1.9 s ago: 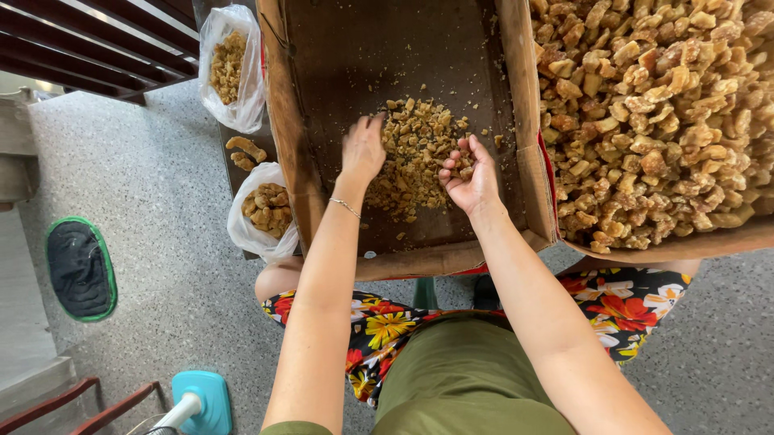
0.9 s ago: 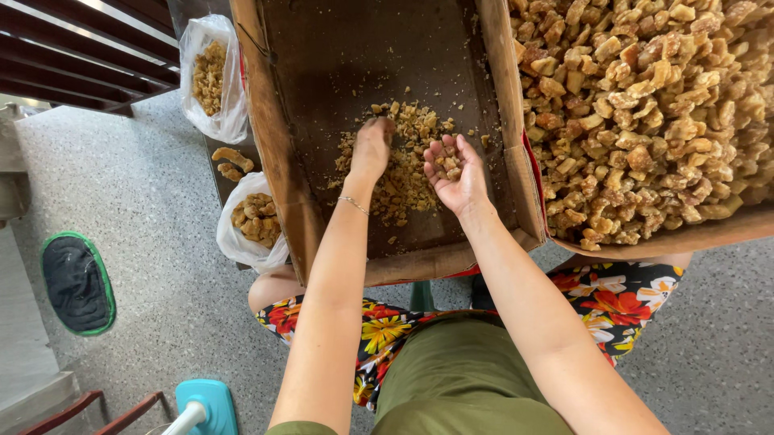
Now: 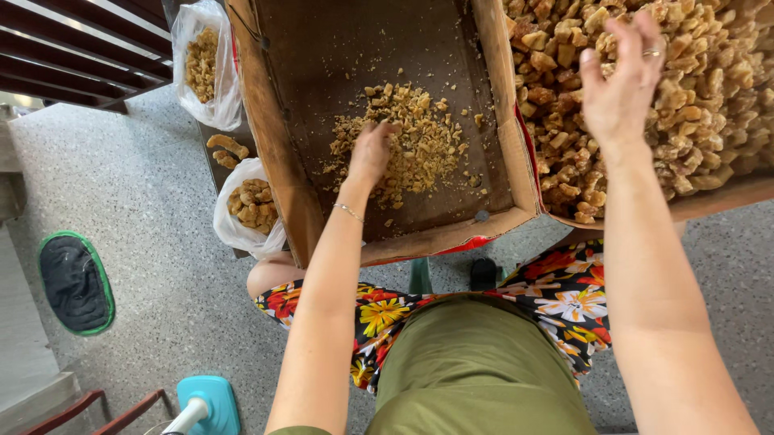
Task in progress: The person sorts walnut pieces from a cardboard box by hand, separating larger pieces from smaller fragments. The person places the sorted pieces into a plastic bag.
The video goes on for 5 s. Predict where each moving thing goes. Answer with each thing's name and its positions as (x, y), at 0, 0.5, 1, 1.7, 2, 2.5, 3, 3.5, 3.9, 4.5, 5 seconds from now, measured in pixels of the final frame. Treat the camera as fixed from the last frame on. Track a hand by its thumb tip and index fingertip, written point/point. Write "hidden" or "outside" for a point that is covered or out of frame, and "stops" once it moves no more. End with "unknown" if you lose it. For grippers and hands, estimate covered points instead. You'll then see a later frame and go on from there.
left hand: (385, 137)/(396, 129) (384, 159)/(392, 148) (415, 147)/(417, 145) (383, 152)/(394, 152) (352, 150)/(356, 130) (386, 148)/(387, 138) (476, 54)/(489, 21) (420, 142)/(419, 134) (417, 149)/(410, 146) (408, 90)/(413, 78) (390, 110)/(386, 105)
right hand: (593, 55)/(607, 27) (455, 150)/(442, 130) (460, 168)/(468, 115) (446, 149)/(428, 133) (465, 135)/(462, 111) (450, 153)/(464, 140) (459, 153)/(463, 141) stops

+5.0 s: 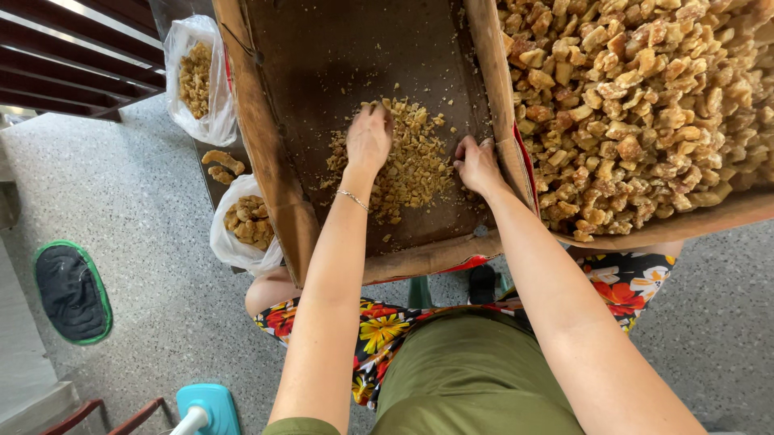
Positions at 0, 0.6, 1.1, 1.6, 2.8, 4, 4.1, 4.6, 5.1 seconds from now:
pile of small walnut fragments: (402, 160) (402, 160) (402, 160) (402, 160) (384, 154) (381, 155) (381, 155) (386, 144) (395, 170)
left hand: (388, 122)/(384, 117) (387, 122)/(384, 119) (384, 110)/(380, 111) (451, 111)/(453, 102) (384, 191)/(379, 195) (331, 158)/(327, 149) (319, 152)/(304, 140) (356, 133)/(351, 115) (374, 119)/(379, 110)
right hand: (456, 164)/(461, 151) (457, 164)/(461, 153) (456, 163)/(460, 153) (459, 160)/(464, 150) (409, 181)/(416, 178) (411, 139)/(417, 137) (436, 112)/(447, 99) (404, 119)/(403, 96) (380, 117)/(380, 105)

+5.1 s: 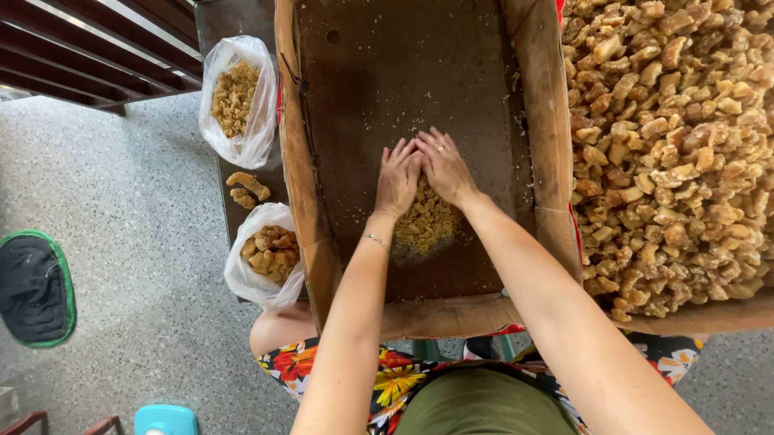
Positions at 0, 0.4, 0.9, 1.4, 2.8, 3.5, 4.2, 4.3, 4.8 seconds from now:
pile of small walnut fragments: (426, 210) (416, 199) stops
left hand: (414, 157)/(416, 147) (385, 223)/(358, 177) (407, 256)/(361, 194) stops
right hand: (418, 155)/(416, 141) (422, 222)/(426, 174) (417, 204)/(407, 180) (441, 159)/(435, 149) (437, 154)/(430, 149) (501, 110)/(497, 104) (434, 184)/(431, 171) (435, 185)/(431, 173) (507, 153)/(505, 151)

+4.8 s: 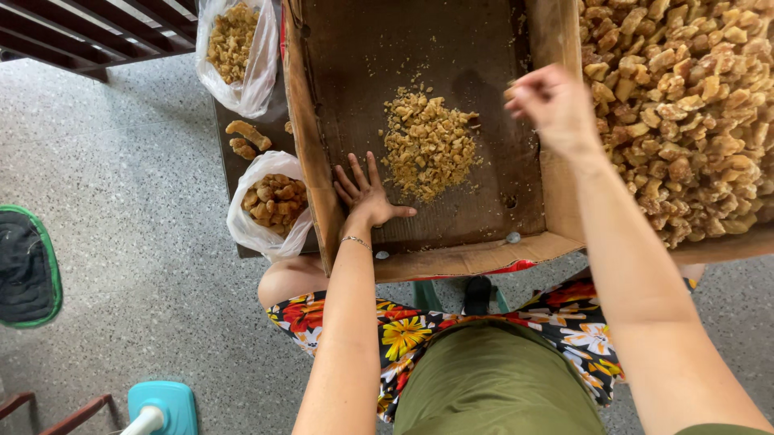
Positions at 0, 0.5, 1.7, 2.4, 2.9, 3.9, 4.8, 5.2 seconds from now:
white plastic bag of small walnut fragments: (236, 48) (236, 48) (236, 48) (236, 48) (236, 48) (236, 48) (221, 59) (245, 29)
left hand: (415, 215)/(366, 153) (415, 215)/(367, 152) (411, 216)/(369, 154) (410, 214)/(368, 151) (413, 215)/(369, 155) (187, 90)/(145, 75) (214, 101)/(161, 62) (172, 70)/outside
right hand: (519, 92)/(517, 92) (503, 139)/(506, 115) (407, 192)/(394, 179) (471, 123)/(484, 107) (482, 51)/(491, 31) (304, 75)/(296, 52) (226, 6)/(215, 2) outside

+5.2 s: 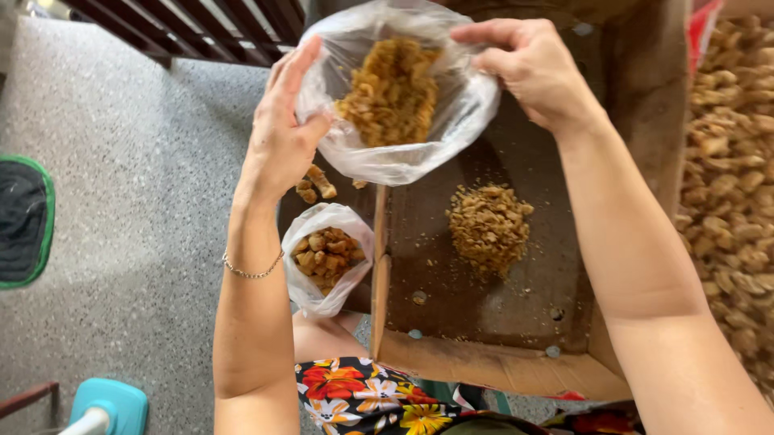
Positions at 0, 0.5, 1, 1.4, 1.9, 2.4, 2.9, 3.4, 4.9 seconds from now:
white plastic bag of small walnut fragments: (394, 93) (499, 147) (494, 136) stops
pile of small walnut fragments: (489, 227) (489, 227) (483, 238) (480, 226) (502, 235) (502, 235) (515, 231) (528, 249) (496, 239)
left hand: (325, 116)/(320, 39) (451, 147)/(476, 108) (451, 217)/(454, 198) (448, 223)/(452, 201) (448, 221)/(452, 198) (461, 217)/(455, 197) (541, 279)/(544, 243) (533, 228)/(538, 219) (443, 218)/(440, 207)
right hand: (477, 68)/(455, 41) (561, 160)/(564, 137) (475, 237)/(485, 196) (483, 248)/(487, 223) (492, 136)/(499, 120) (574, 188)/(568, 178) (557, 230)/(563, 216) (549, 231)/(565, 211) (464, 256)/(479, 214)

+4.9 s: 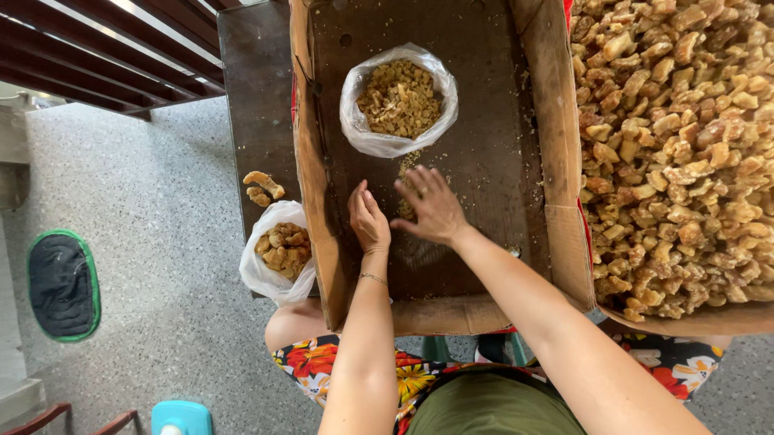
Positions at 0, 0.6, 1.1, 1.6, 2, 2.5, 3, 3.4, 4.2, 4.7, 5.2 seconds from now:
pile of small walnut fragments: (409, 197) (424, 199) (424, 199) (424, 199) (424, 199) (444, 201) (436, 197) stops
left hand: (366, 191)/(364, 181) (376, 194)/(370, 182) (376, 191)/(370, 180) (378, 188)/(368, 173) (418, 158)/(401, 144) (453, 152)/(446, 128) (393, 188)/(376, 166) (381, 184)/(367, 166) (390, 184)/(379, 169) stops
right hand: (395, 221)/(397, 178) (414, 184)/(423, 183) (365, 83)/(361, 77) (471, 116)/(469, 107) (492, 171)/(497, 159) (491, 170)/(495, 160) (483, 171)/(491, 154) (466, 121)/(472, 100) (448, 174)/(459, 145) (463, 171)/(475, 146) (480, 113)/(499, 90)

